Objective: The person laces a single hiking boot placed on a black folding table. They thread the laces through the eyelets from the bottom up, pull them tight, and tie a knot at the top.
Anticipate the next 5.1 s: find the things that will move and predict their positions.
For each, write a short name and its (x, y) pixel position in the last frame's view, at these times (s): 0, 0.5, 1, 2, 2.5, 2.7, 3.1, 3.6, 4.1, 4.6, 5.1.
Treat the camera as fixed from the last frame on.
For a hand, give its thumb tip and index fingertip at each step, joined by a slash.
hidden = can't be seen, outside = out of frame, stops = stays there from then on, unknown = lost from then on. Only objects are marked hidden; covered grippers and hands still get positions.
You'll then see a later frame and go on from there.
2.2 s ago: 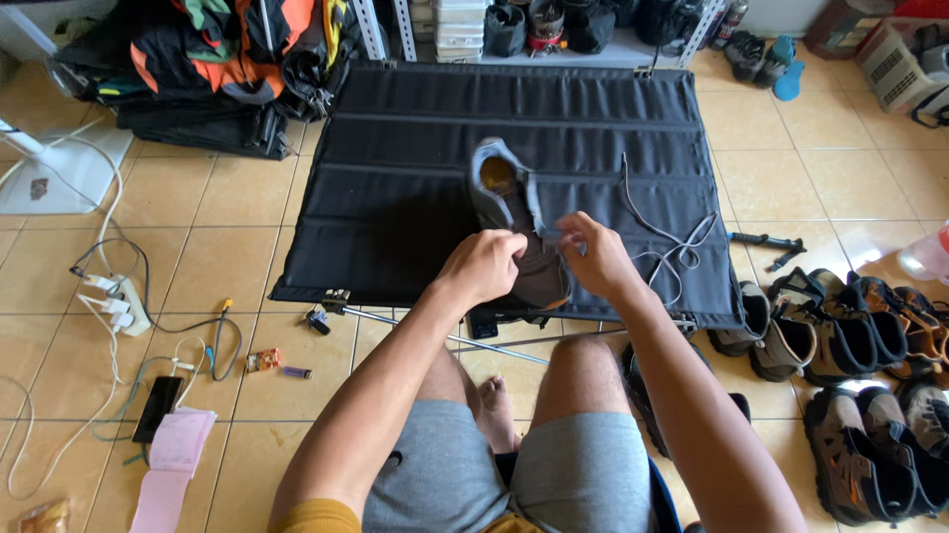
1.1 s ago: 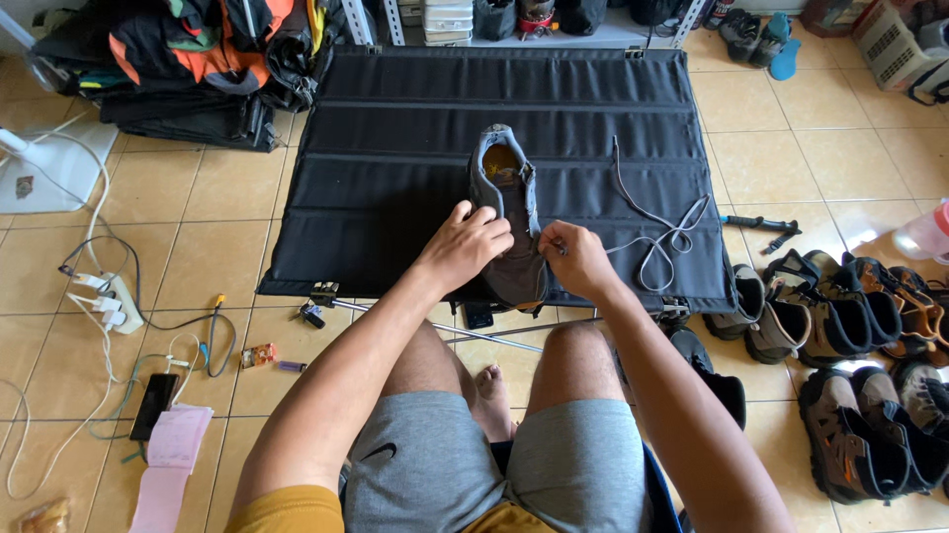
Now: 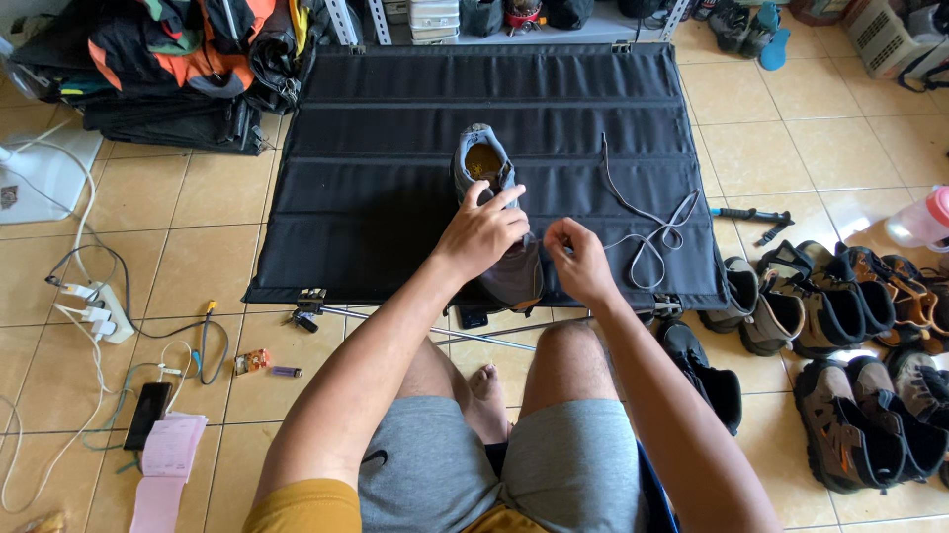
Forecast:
gray shoelace: (657, 232) (655, 234) (657, 230) (573, 303) (641, 248) stops
left hand: (523, 228)/(521, 231) (517, 237)/(531, 228) (514, 248)/(515, 243) (323, 239)/(328, 220) (488, 267)/(490, 266) (489, 270)/(491, 269) (494, 271)/(491, 272) (493, 274)/(492, 273) (493, 269)/(493, 268) stops
right hand: (551, 239)/(545, 241) (543, 242)/(543, 246) (578, 239)/(576, 243) (537, 298)/(539, 278) (507, 273)/(511, 253) (509, 268)/(509, 253) (506, 268)/(504, 256) (505, 268)/(504, 254) (504, 271)/(501, 254) (506, 272)/(502, 256) (516, 263)/(502, 255)

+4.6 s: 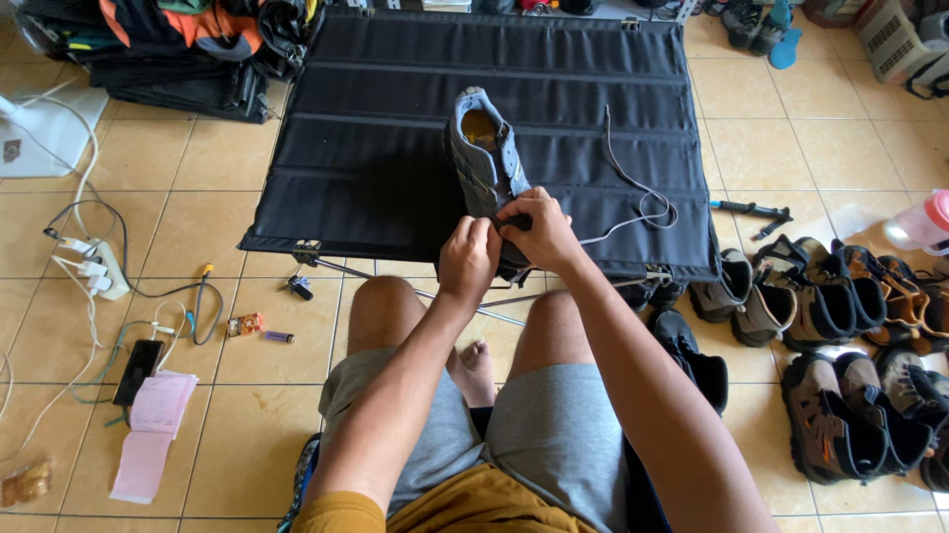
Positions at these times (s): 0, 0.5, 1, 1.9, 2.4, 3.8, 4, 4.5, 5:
left hand: (488, 228)/(488, 232) (489, 226)/(491, 227) (488, 224)/(489, 221) (494, 226)/(496, 226) (494, 225)/(496, 219) (509, 233)/(498, 220) (500, 231)/(498, 223) stops
right hand: (502, 234)/(499, 218) (512, 226)/(499, 217) (513, 212)/(500, 210) (497, 219)/(492, 208) (495, 219)/(492, 208) (511, 218)/(511, 211) (515, 212)/(510, 208) (511, 215)/(502, 203) (517, 206)/(516, 198)

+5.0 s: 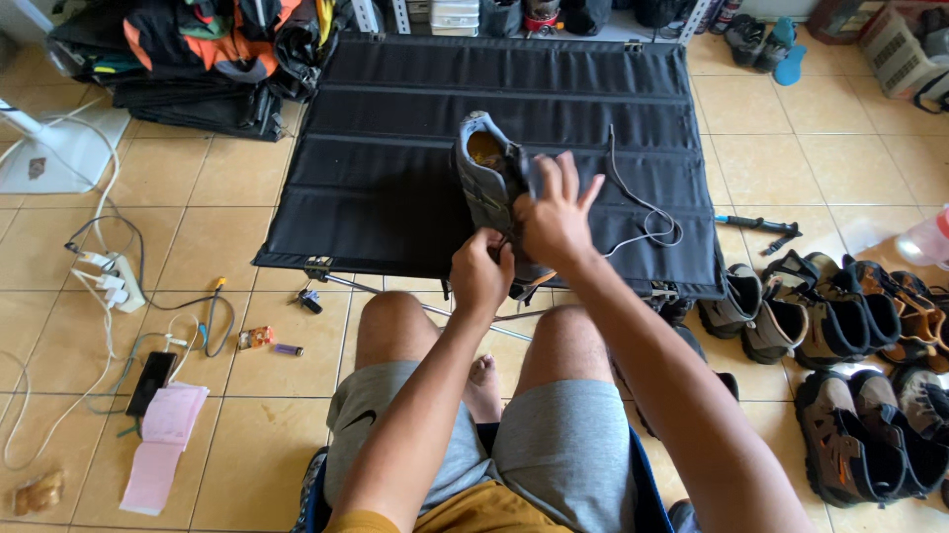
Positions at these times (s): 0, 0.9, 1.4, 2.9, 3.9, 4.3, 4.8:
gray shoelace: (649, 231) (612, 250) (592, 249) (586, 231) (583, 256) (554, 259) (541, 255)
left hand: (505, 246)/(500, 242) (519, 279)/(506, 253) (521, 261)/(520, 234) (516, 272)/(512, 248) (525, 236)/(515, 228) (472, 202)/(468, 206) (448, 207)/(444, 193)
right hand: (522, 223)/(521, 216) (577, 275)/(559, 253) (601, 264)/(600, 244) (605, 283)/(607, 278) (891, 266)/(889, 259) (763, 245)/(765, 228) (641, 235)/(639, 246)

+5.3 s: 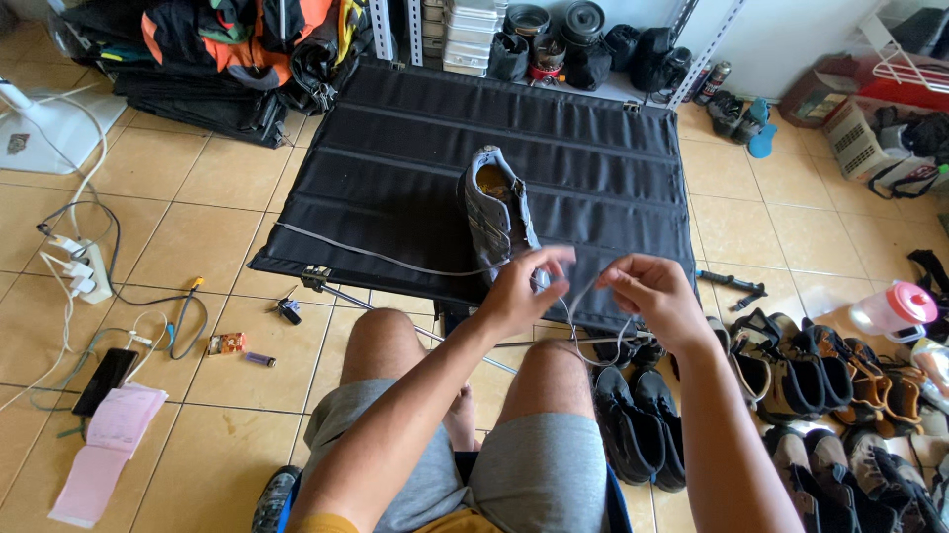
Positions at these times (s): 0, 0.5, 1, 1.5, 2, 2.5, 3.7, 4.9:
gray shoelace: (564, 303) (564, 305) (560, 300) (549, 286) (542, 286) (545, 289) (537, 279) (528, 274)
left hand: (569, 285)/(573, 258) (570, 273)/(571, 252) (570, 272)/(579, 268) (551, 250)/(559, 244) (549, 256)/(545, 247) (528, 244)/(529, 241) (525, 256)/(533, 250) (524, 261)/(532, 251)
right hand: (607, 272)/(602, 285) (610, 275)/(597, 274) (605, 259)/(585, 265) (564, 253)/(558, 228) (549, 256)/(547, 259) (555, 251)/(550, 252) (557, 267)/(547, 265) (549, 254)/(543, 253)

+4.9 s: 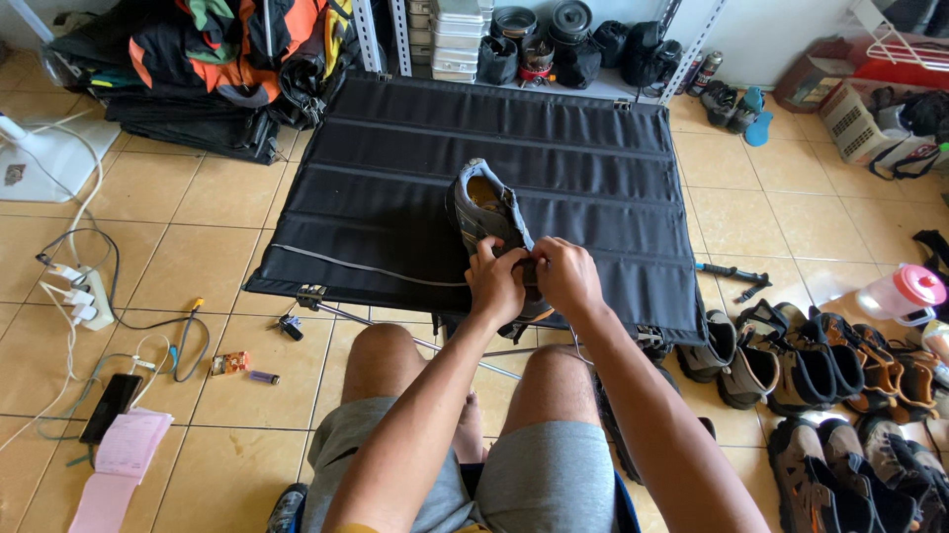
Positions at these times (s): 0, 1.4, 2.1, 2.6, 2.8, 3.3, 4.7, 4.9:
gray hiking boot: (497, 234) (502, 233) (498, 235) (496, 233) (495, 223) (504, 212) stops
gray shoelace: (522, 281) (495, 274) (512, 280) (509, 279) (512, 274) (528, 252) stops
left hand: (518, 268)/(525, 257) (349, 196)/(331, 179) (475, 286)/(460, 254) (495, 285)/(485, 268) (493, 270)/(488, 261) (488, 255)/(481, 236) (485, 265)/(479, 246) (485, 263)/(480, 247)
right hand: (542, 260)/(536, 260) (533, 276)/(541, 263) (616, 195)/(611, 203) (514, 281)/(529, 261) (516, 262)/(539, 252) (560, 233)/(551, 248) (581, 236)/(576, 234) (679, 193)/(664, 207)

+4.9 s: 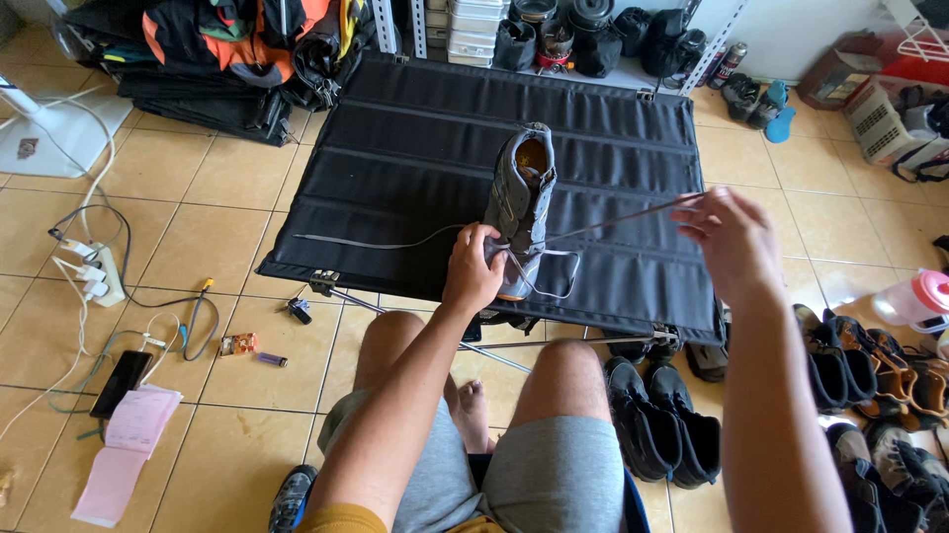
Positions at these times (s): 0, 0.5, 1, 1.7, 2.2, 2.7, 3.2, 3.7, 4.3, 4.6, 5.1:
gray hiking boot: (520, 210) (521, 212) (522, 210) (518, 211) (519, 211) (521, 211) (517, 199) (518, 195) (526, 213) (525, 210) (531, 127)
gray shoelace: (549, 252) (552, 249) (547, 248) (533, 252) (539, 249) (556, 233) (520, 236) (517, 221) (520, 234) (525, 240) (540, 198)
left hand: (501, 255)/(497, 238) (501, 256)/(496, 238) (502, 256)/(497, 238) (500, 256)/(495, 238) (502, 257)/(496, 238) (503, 257)/(494, 238) (490, 224)/(484, 233) (447, 183)/(444, 200) (443, 212)/(441, 226) (503, 228)/(493, 246) (498, 134)/(493, 159)
right hand: (709, 190)/(693, 204) (759, 210)/(753, 223) (857, 180)/(870, 173) (531, 246)/(543, 246) (550, 235)/(554, 241) (629, 200)/(631, 188) (538, 244)/(541, 233) (562, 228)/(558, 230) (569, 238)/(563, 237) (545, 230)/(548, 244) (556, 149)/(553, 163)

